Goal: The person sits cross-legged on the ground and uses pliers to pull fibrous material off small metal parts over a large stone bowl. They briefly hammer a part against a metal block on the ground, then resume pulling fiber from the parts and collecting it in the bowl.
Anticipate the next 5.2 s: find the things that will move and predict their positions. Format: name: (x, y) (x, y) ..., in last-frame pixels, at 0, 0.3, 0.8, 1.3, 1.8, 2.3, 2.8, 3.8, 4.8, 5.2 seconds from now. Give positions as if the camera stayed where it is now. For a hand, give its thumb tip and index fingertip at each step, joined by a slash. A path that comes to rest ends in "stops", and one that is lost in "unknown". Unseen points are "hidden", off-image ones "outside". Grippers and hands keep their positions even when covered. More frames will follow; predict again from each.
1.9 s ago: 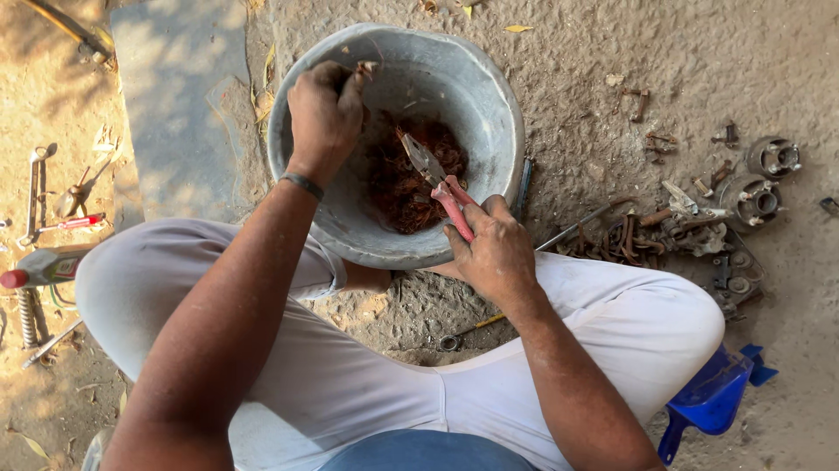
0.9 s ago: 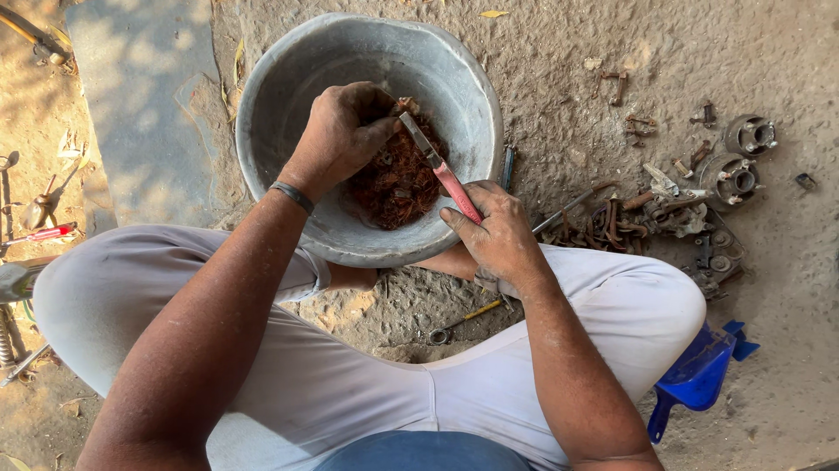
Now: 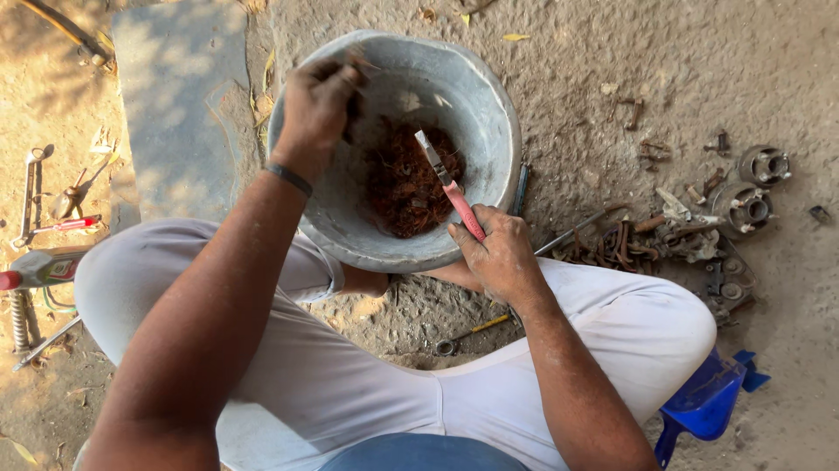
red-handled pliers: (448, 183) (453, 182) (465, 172) (452, 180) (455, 180) (442, 185) (436, 191) (454, 177) (460, 180) (456, 172)
small metal part with copper-colored fibers: (357, 63) (408, 101) (420, 116) (386, 94) (423, 121) (396, 98) (414, 107) (428, 106) (422, 94) (438, 101)
left hand: (358, 74)/(368, 81) (406, 112)/(413, 120) (413, 122)/(418, 128) (375, 101)/(378, 103) (412, 125)/(406, 127) (375, 91)/(374, 109) (402, 118)/(395, 111) (415, 119)/(412, 116) (411, 99)/(420, 105) (425, 122)/(418, 115)
right hand: (452, 228)/(465, 226) (457, 226)/(453, 220) (468, 221)/(462, 205) (453, 228)/(457, 224) (456, 223)/(465, 213) (444, 231)/(451, 238) (438, 238)/(437, 235) (453, 223)/(453, 207) stops

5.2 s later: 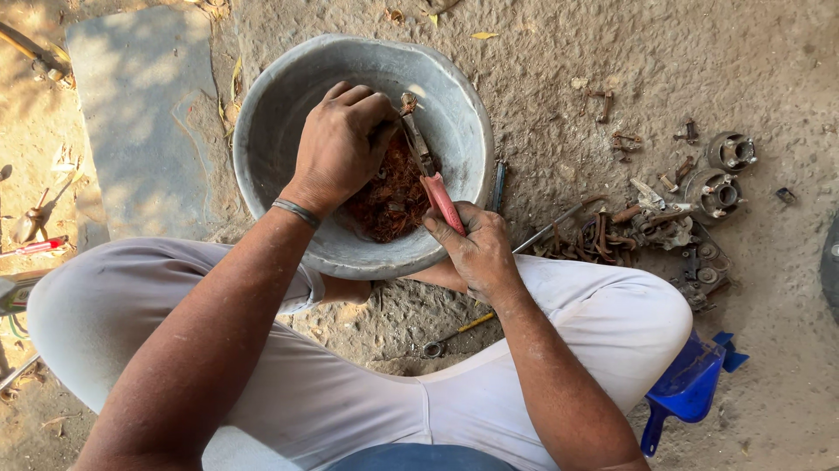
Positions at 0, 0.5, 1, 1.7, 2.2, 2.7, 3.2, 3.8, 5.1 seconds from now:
left hand: (395, 126)/(387, 120) (403, 143)/(407, 120) (353, 66)/(395, 102) (375, 118)/(394, 106) (376, 118)/(393, 107) (374, 120)/(399, 112) (382, 111)/(405, 98) (400, 118)/(408, 96) (390, 117)/(405, 104)
right hand: (429, 224)/(431, 217) (430, 220)/(432, 213) (431, 221)/(442, 216) (431, 223)/(443, 208) (434, 221)/(444, 214) (430, 227)/(436, 223) (434, 229)/(421, 239) (434, 217)/(424, 216) (424, 217)/(427, 225)

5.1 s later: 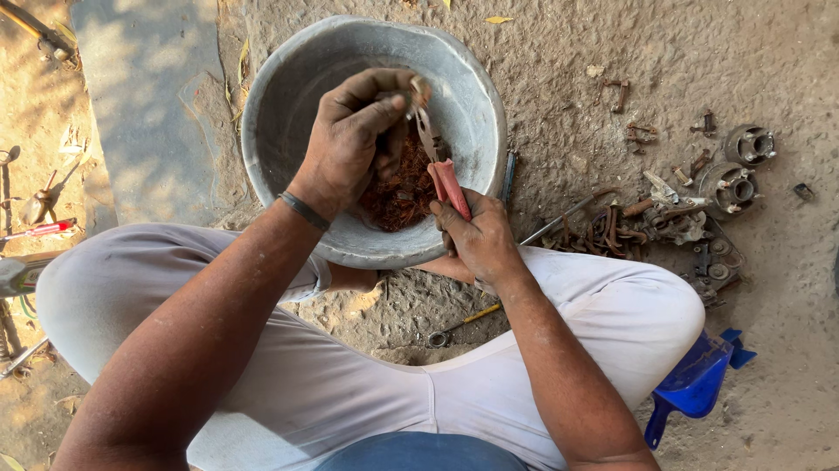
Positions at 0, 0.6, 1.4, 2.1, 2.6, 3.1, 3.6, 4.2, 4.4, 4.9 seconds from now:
small metal part with copper-colored fibers: (417, 93) (413, 98) (405, 93) (396, 89) (416, 97) (396, 64) (412, 79) (420, 88) (422, 94) (427, 93)
left hand: (401, 101)/(417, 87) (397, 110)/(400, 86) (400, 122)/(405, 98) (383, 88)/(382, 86) (404, 103)/(408, 92) (382, 69)/(379, 63) (390, 90)/(394, 82) (399, 96)/(406, 84) (401, 100)/(409, 87) (411, 98)/(416, 94)
right hand: (433, 206)/(435, 214) (447, 215)/(437, 210) (444, 213)/(442, 227) (438, 226)/(429, 217) (456, 221)/(439, 209) (441, 220)/(442, 234) (436, 217)/(439, 197) (442, 214)/(451, 193) (443, 213)/(451, 195) (445, 211)/(455, 210)

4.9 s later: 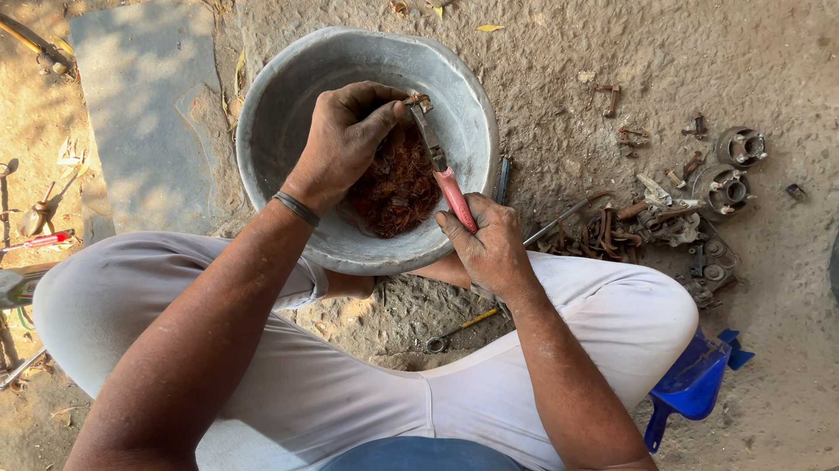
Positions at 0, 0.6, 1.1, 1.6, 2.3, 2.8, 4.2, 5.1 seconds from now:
small metal part with copper-colored fibers: (417, 102) (388, 83) (389, 86) (399, 101) (403, 102) (397, 91) (390, 85) (396, 96)
left hand: (401, 106)/(407, 103) (381, 95)/(386, 108) (384, 97)/(399, 114) (388, 110)/(392, 113) (390, 108)/(392, 110) (387, 102)/(392, 109) (383, 96)/(389, 107) (388, 111)/(411, 107)
right hand: (438, 217)/(448, 216) (434, 221)/(442, 219) (437, 220)/(450, 209) (436, 217)/(445, 190) (433, 218)/(449, 220) (435, 216)/(445, 211) (432, 219)/(438, 218) (437, 216)/(445, 198)

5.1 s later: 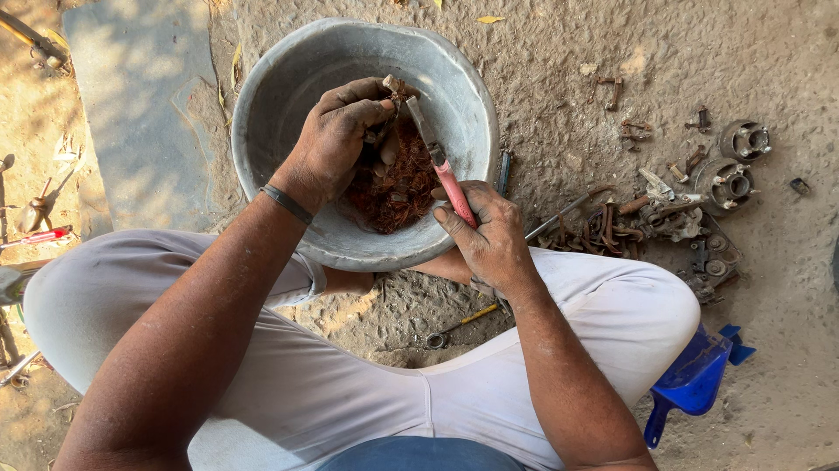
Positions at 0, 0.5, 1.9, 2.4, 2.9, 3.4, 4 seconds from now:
red-handled pliers: (442, 164) (441, 166) (435, 173) (436, 174) (450, 174) (438, 169) (419, 191)
small metal part with copper-colored fibers: (393, 89) (398, 96) (399, 83) (406, 89) (419, 102) (416, 85) (289, 35)
left hand: (385, 105)/(408, 101) (397, 108)/(413, 111) (395, 98)/(425, 87) (390, 106)/(423, 96) (416, 119)/(430, 104) (411, 113)/(432, 90) (306, 53)/(325, 47)
right hand: (435, 212)/(444, 193) (433, 212)/(442, 203) (445, 224)/(438, 239) (459, 227)/(440, 224) (477, 220)/(458, 221) (426, 210)/(426, 183) (419, 221)/(429, 216)

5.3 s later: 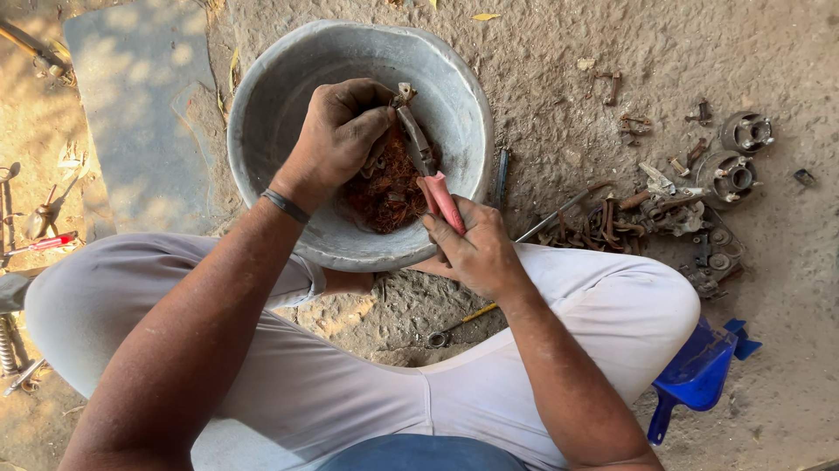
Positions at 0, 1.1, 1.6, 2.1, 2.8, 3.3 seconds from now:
small metal part with copper-colored fibers: (402, 96) (398, 93) (401, 101) (396, 98) (396, 100) (351, 59)
left hand: (381, 108)/(393, 107) (382, 109)/(397, 101) (387, 115)/(398, 105) (401, 122)/(390, 103) (393, 108)/(394, 130) (354, 70)/(360, 84)
right hand: (427, 221)/(427, 225) (432, 223)/(432, 218) (433, 213)/(447, 203) (434, 214)/(438, 211) (436, 212)/(440, 209) (423, 229)/(433, 231)

